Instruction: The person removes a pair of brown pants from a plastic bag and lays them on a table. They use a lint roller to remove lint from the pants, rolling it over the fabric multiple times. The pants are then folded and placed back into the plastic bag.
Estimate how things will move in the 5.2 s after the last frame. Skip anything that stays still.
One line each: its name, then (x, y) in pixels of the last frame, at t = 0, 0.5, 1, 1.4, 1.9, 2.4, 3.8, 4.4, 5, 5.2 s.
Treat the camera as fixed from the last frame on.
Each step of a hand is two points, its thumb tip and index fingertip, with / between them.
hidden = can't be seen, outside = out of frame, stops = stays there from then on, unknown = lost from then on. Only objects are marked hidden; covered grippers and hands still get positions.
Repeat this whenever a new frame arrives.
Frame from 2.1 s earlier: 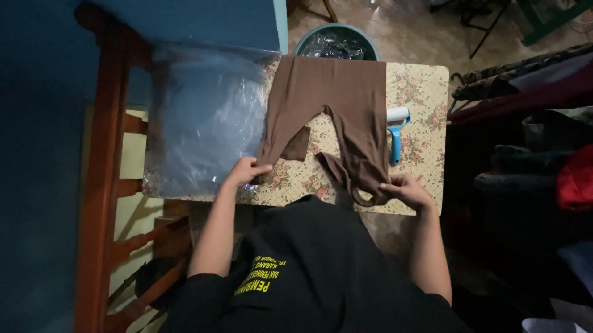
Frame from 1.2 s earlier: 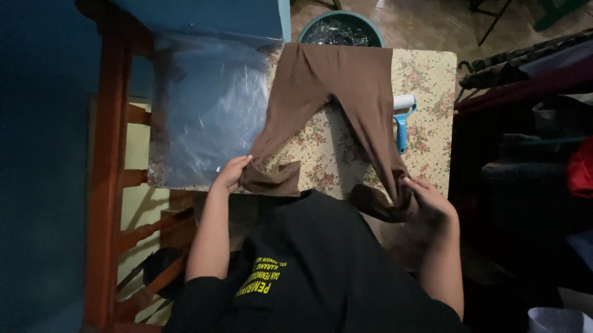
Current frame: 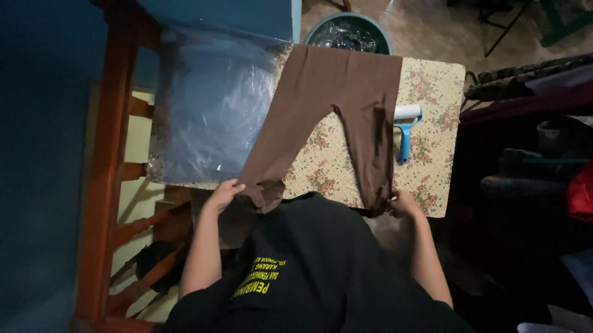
brown pants: (337, 93) (336, 96) (329, 114) (326, 118) stops
blue lint roller: (406, 125) (406, 125) (406, 125) (402, 127) (391, 121) (367, 95) (329, 110) (341, 73) (305, 77) (318, 57)
left hand: (244, 186)/(239, 180) (258, 172)/(249, 163) (247, 199)/(245, 196) (266, 171)/(258, 167) (304, 160)/(289, 131) (302, 166)/(289, 132) stops
right hand: (384, 201)/(385, 201) (382, 175)/(397, 166) (370, 196)/(378, 187) (399, 151)/(422, 140) (383, 139)/(392, 136) (364, 108)/(367, 105) (325, 128)/(333, 124) (331, 87)/(337, 90) (298, 91)/(304, 94) (310, 71)/(317, 73)

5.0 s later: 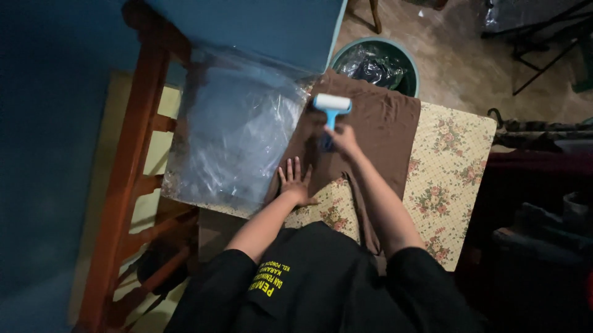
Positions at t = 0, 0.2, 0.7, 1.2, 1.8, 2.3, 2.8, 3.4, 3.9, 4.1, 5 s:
brown pants: (347, 157) (347, 157) (347, 157) (349, 156) (349, 154) (350, 154) (350, 158) (350, 155) (350, 151) (350, 149) (358, 138)
blue lint roller: (332, 113) (348, 93) (422, 166) (440, 178) stops
left hand: (318, 201)/(310, 165) (318, 202)/(310, 165) (309, 198)/(303, 172) (271, 223)/(255, 217) (271, 231)/(262, 226) (271, 224)/(269, 226) (266, 225)/(255, 226) (275, 213)/(263, 202) (321, 185)/(316, 160) (322, 180)/(318, 152) (340, 127)/(336, 104)
right hand: (323, 125)/(328, 128) (337, 106)/(344, 106) (413, 180)/(417, 177) (411, 192)/(428, 187) (383, 201)/(399, 192) (384, 201)/(399, 191) (383, 199)/(398, 189) (382, 197)/(398, 185) (356, 174)/(376, 158) (358, 167)/(379, 153) (363, 135)/(385, 122)

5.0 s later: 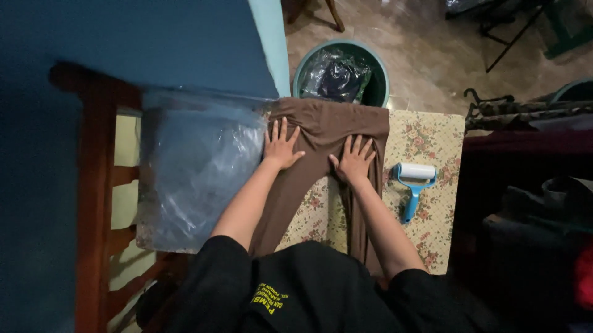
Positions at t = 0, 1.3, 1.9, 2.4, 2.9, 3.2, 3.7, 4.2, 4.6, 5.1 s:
brown pants: (328, 155) (326, 169) stops
blue lint roller: (415, 186) (414, 180) (356, 180) (361, 182) (374, 144) (355, 146) (340, 135) (294, 197) (313, 127) (280, 174)
left hand: (305, 151)/(297, 127) (337, 238)/(348, 215) (335, 241)/(343, 218) (333, 238)/(343, 215) (334, 235)/(346, 215) (313, 213)/(316, 203) (292, 223)/(282, 199) (293, 227)/(283, 201) (294, 228)/(284, 203) (298, 235)/(289, 213)
right hand: (329, 156)/(350, 137) (406, 194)/(418, 188) (353, 195)/(362, 185) (354, 202)/(362, 192) (368, 165)/(375, 155) (347, 171)/(360, 161) (331, 155)/(340, 150) (283, 217)/(294, 207) (300, 141)/(308, 139) (276, 191)/(285, 183)

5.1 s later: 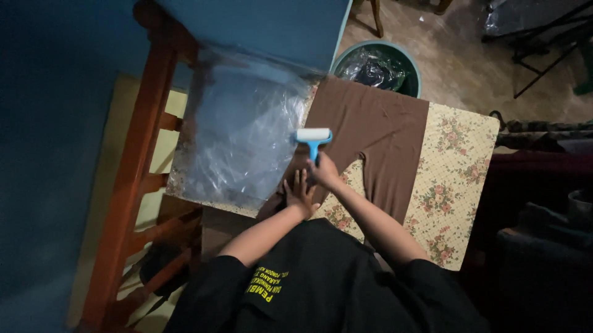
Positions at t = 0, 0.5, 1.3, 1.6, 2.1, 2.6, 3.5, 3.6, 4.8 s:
brown pants: (362, 142) (362, 142) (361, 141) (358, 142) (364, 139) (378, 104) (377, 102) (381, 97) (392, 120)
blue lint roller: (313, 143) (366, 126) (446, 178) stops
left hand: (321, 204)/(314, 183) (319, 204)/(315, 180) (307, 174)/(299, 159) (310, 160)/(301, 155) (319, 144)/(317, 126) (320, 93)/(326, 74) (318, 127)/(305, 124) (319, 134)/(305, 130) (292, 199)/(286, 194)
right hand: (307, 158)/(315, 154) (363, 145)/(370, 135) (401, 185)/(421, 180) (383, 178)/(398, 170) (395, 150)/(396, 144) (429, 100)/(431, 91) (424, 137)/(422, 139) (423, 134)/(423, 137) (405, 219)/(421, 214)

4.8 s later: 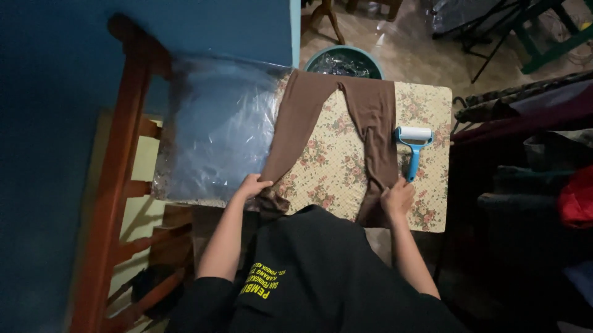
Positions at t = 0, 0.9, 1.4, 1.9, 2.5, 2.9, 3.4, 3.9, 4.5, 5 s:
brown pants: (355, 95) (324, 93) (327, 92) (357, 98) (361, 104) (360, 104) (357, 111) (360, 104) stops
blue lint roller: (415, 146) (415, 146) (415, 146) (415, 146) (415, 146) (415, 146) (415, 146) (416, 149) (379, 167) (383, 106)
left hand: (275, 184)/(270, 182) (271, 202)/(266, 202) (256, 208)/(248, 204) (301, 185)/(297, 179) (355, 169)/(351, 170) (356, 166)/(345, 158) (352, 180)/(342, 177) (343, 196)/(354, 180) (336, 208)/(351, 186) (337, 210)/(352, 186)
right hand: (385, 188)/(399, 180) (292, 186)/(293, 188) (320, 184)/(322, 179) (373, 192)/(385, 190) (361, 189)/(359, 182) (366, 188)/(364, 184) (392, 199)/(393, 197) (399, 181)/(420, 174) (377, 178)/(387, 170) (382, 115)/(384, 111)

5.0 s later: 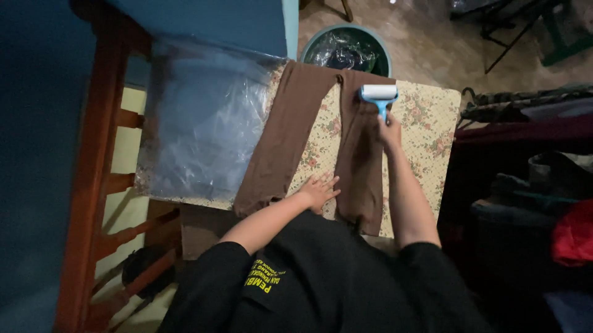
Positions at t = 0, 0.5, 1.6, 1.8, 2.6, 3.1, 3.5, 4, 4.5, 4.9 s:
brown pants: (354, 109) (354, 109) (354, 109) (354, 109) (354, 109) (353, 107) (355, 102) (348, 93) (356, 103) (361, 110)
blue lint roller: (381, 104) (355, 146) (309, 104) (321, 91) (330, 101) (374, 161) (371, 141) (369, 123) (388, 104) (395, 99)
left hand: (321, 215)/(339, 191) (323, 214)/(336, 193) (286, 198)/(279, 163) (288, 203)/(287, 167) (291, 202)/(291, 169) (294, 175)/(289, 152) (301, 157)/(297, 136) (306, 133)/(303, 112) (294, 161)/(291, 138) (285, 191)/(281, 166)
right hand: (378, 117)/(381, 112) (355, 160)/(360, 151) (301, 118)/(309, 119) (310, 103)/(319, 103) (326, 121)/(332, 117) (366, 179)/(376, 175) (364, 159)/(371, 158) (361, 140)/(368, 138) (378, 117)/(381, 119) (388, 113)/(390, 116)

